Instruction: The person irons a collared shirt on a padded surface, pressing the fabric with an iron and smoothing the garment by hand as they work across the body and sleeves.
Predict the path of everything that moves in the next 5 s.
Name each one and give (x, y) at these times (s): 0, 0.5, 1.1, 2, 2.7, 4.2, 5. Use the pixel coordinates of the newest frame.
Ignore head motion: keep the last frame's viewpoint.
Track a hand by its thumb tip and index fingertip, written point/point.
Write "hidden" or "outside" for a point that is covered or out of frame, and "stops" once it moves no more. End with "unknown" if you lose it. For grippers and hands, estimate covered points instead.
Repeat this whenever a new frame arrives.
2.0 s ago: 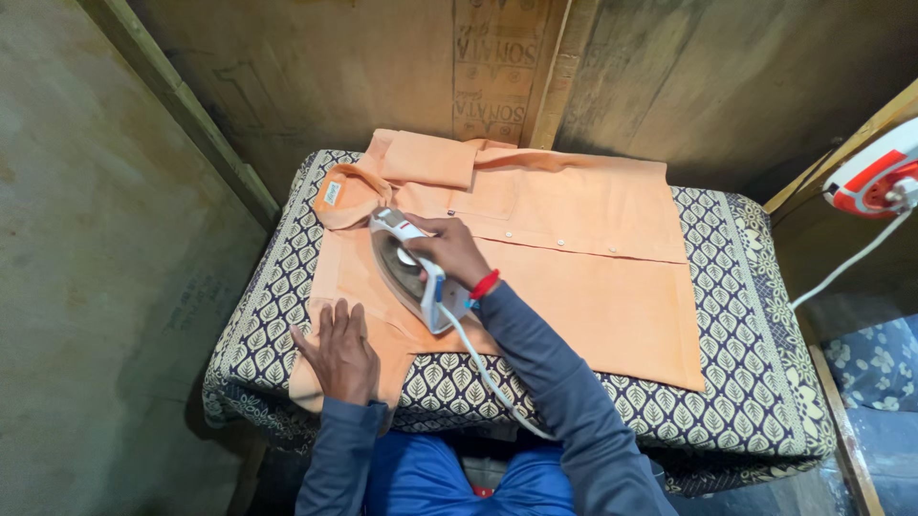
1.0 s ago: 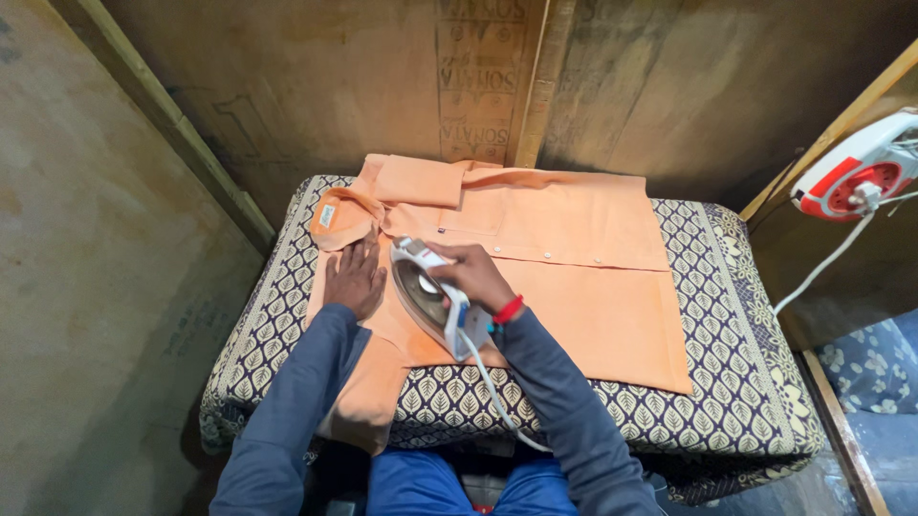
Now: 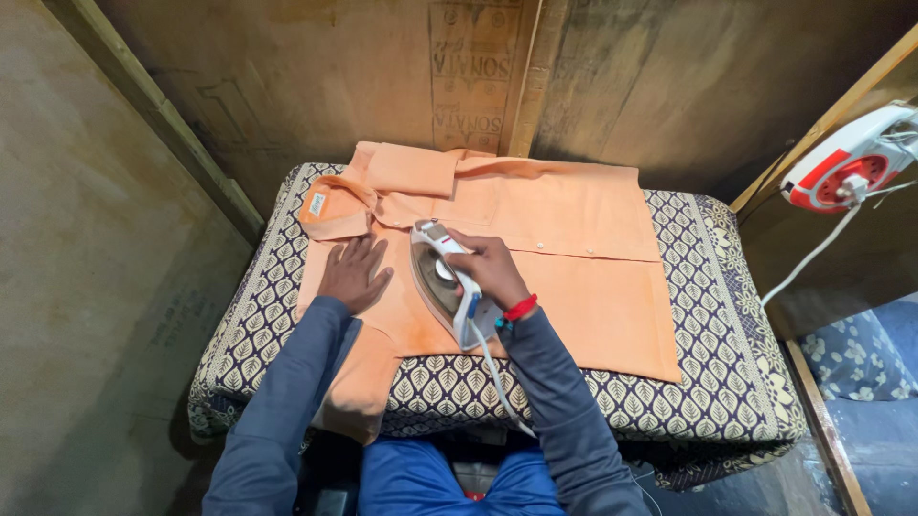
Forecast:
white and grey steam iron: (449, 284) (464, 294) (495, 309) (539, 310) (584, 331) (597, 314) (603, 319)
left hand: (390, 273)/(383, 240) (399, 274)/(377, 239) (397, 278)/(377, 244) (390, 281)/(380, 248) (526, 249)/(521, 243) (545, 257)/(551, 251) (538, 262)/(551, 249)
right hand: (449, 259)/(443, 235) (465, 271)/(457, 244) (500, 288)/(493, 258) (545, 287)/(543, 257) (600, 314)/(599, 283) (616, 295)/(614, 266) (615, 313)/(613, 274)

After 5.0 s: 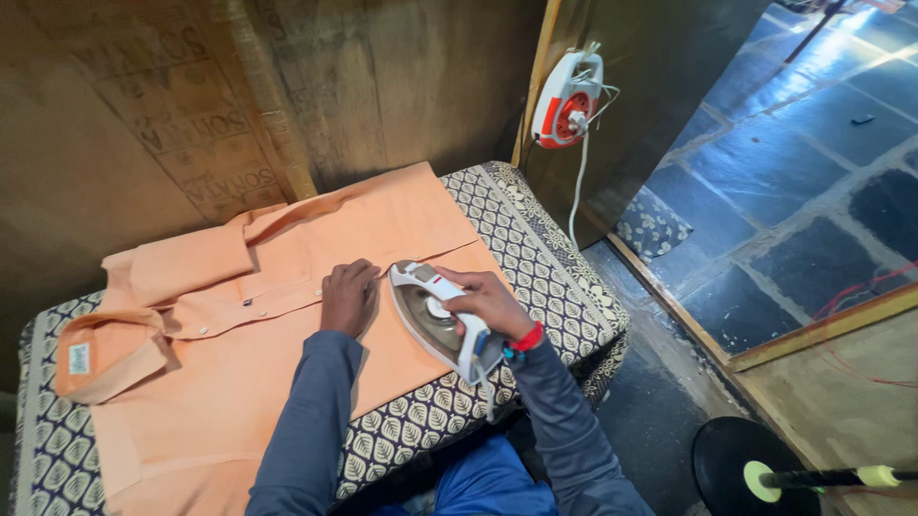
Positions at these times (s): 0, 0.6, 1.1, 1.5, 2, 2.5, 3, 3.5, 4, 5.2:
white and grey steam iron: (442, 317) (446, 317) (482, 310) (486, 307) (464, 289) (475, 287) (492, 287) (525, 300) (551, 333) (503, 252)
left hand: (373, 288)/(378, 272) (384, 293)/(381, 269) (407, 304)/(392, 271) (421, 309)/(417, 281) (424, 287)/(416, 254) (432, 294)/(422, 263) (439, 300)/(428, 267) (445, 306)/(433, 270) (451, 357)/(437, 318) (435, 351)/(422, 318)
right hand: (447, 307)/(433, 272) (452, 302)/(444, 271) (487, 293)/(483, 262) (487, 289)/(482, 259) (468, 273)/(462, 242) (483, 269)/(481, 241) (502, 268)/(500, 241) (538, 284)/(527, 255) (577, 324)/(552, 293) (524, 257)/(536, 244)

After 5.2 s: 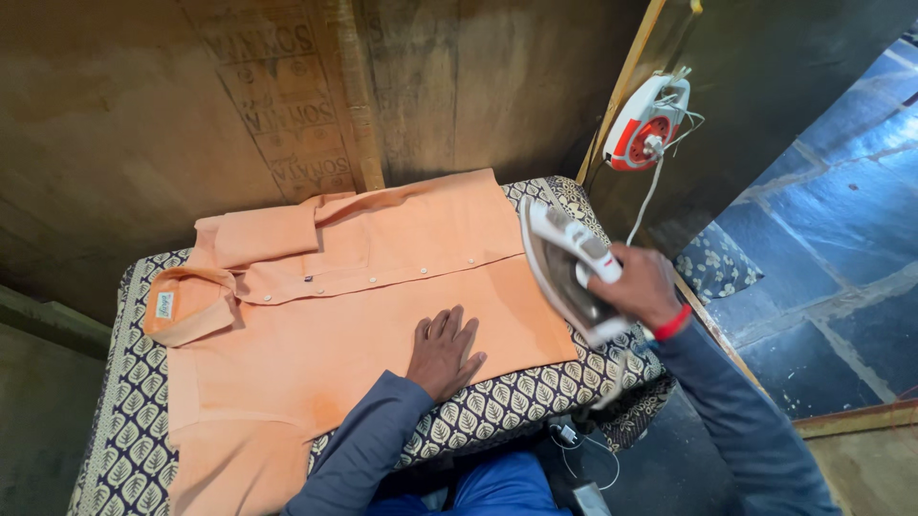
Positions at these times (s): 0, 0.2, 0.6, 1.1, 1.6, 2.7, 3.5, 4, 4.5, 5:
white and grey steam iron: (572, 269) (568, 188) (569, 170) (594, 182) (586, 188) stops
peach collared shirt: (361, 298) (361, 298) (361, 298) (361, 298) (361, 298) (359, 307) (362, 305) (375, 342) (375, 354) (382, 357)
left hand: (482, 356)/(473, 321) (482, 356)/(472, 320) (482, 357)/(473, 321) (478, 352)/(470, 316) (219, 445)/(169, 432) (192, 446)/(181, 449) (185, 456)/(172, 460) outside (218, 421)/(199, 411) (261, 251)/(252, 265)
right hand: (588, 277)/(602, 266) (583, 208)/(595, 201) (584, 190)/(602, 192) (596, 216)/(619, 221) (567, 336)/(589, 328) (557, 328)/(569, 335) (562, 332)/(564, 317) (592, 383)/(591, 363) (561, 342)/(565, 322) (461, 243)/(454, 213)

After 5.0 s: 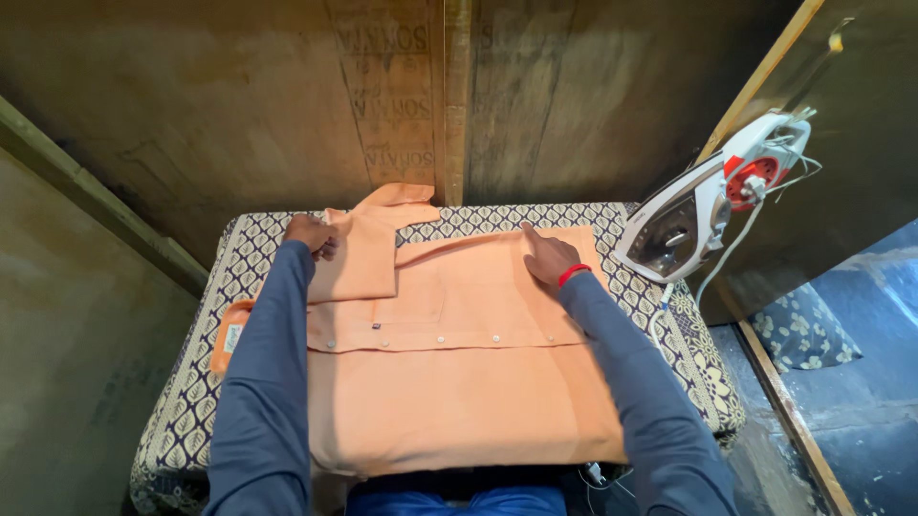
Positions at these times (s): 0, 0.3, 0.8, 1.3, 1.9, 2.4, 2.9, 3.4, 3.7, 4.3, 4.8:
left hand: (342, 227)/(332, 239) (320, 169)/(288, 145) (381, 281)/(355, 253) (375, 269)/(332, 250) (336, 213)/(321, 207) (297, 193)/(271, 175) (378, 276)/(351, 249) (366, 275)/(338, 250) (495, 314)/(489, 295) (587, 335)/(577, 323) (576, 334)/(586, 326)
right hand: (531, 257)/(529, 226) (533, 225)/(536, 224) (502, 276)/(513, 245) (522, 268)/(536, 236) (527, 267)/(543, 239) (529, 265)/(545, 238) (527, 266)/(545, 237) (553, 264)/(574, 234) (566, 269)/(574, 243) (703, 293)/(729, 279) (701, 257)/(705, 247)

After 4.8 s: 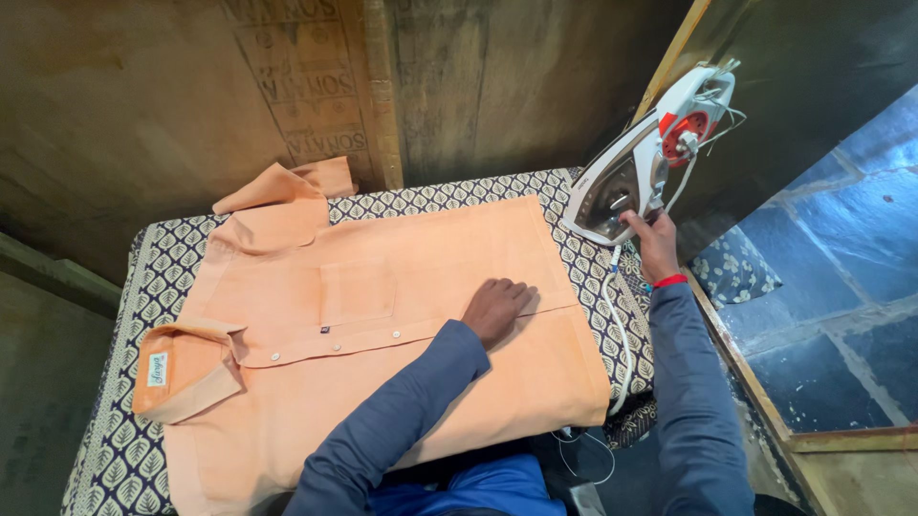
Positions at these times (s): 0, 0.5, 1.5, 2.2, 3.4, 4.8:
white and grey steam iron: (615, 185) (600, 251) (548, 301) (551, 312) (581, 308) (605, 304)
left hand: (523, 307)/(532, 298) (499, 292)/(500, 276) (492, 288)/(486, 264) (491, 288)/(486, 264) (515, 306)/(494, 264) (525, 304)/(526, 298)
right hand: (632, 214)/(634, 205) (615, 236)/(617, 240) (561, 288)/(554, 252) (562, 297)/(555, 261) (596, 293)/(594, 260) (623, 311)/(638, 274)

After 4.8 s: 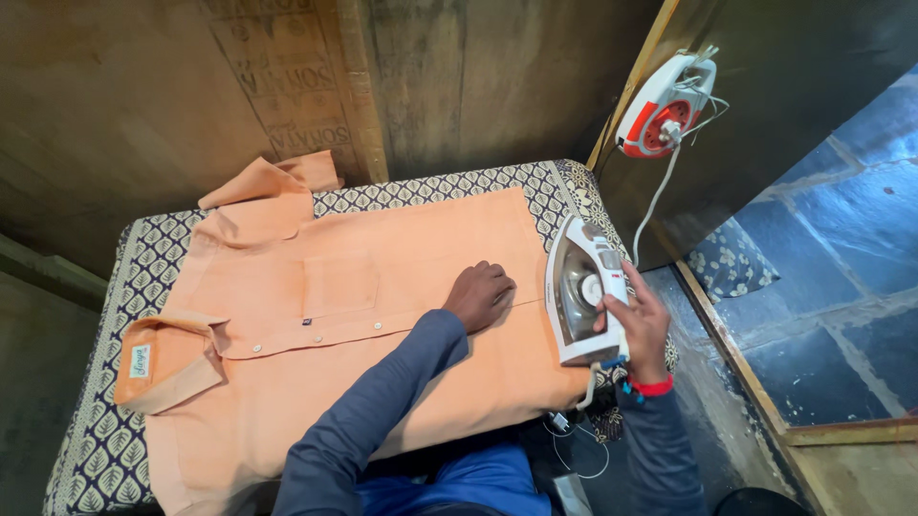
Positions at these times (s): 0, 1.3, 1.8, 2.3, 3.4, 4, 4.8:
white and grey steam iron: (588, 294) (611, 292) (581, 296) (552, 249) (548, 237) (548, 237) (554, 254)
left hand: (510, 296)/(511, 290) (517, 273)/(511, 256) (499, 256)/(495, 250) stops
right hand: (606, 301)/(620, 263) (633, 304)/(657, 272) (606, 282)/(596, 247) (563, 231)/(560, 203) (558, 216)/(555, 191) (558, 218)/(554, 192) (566, 232)/(559, 205)

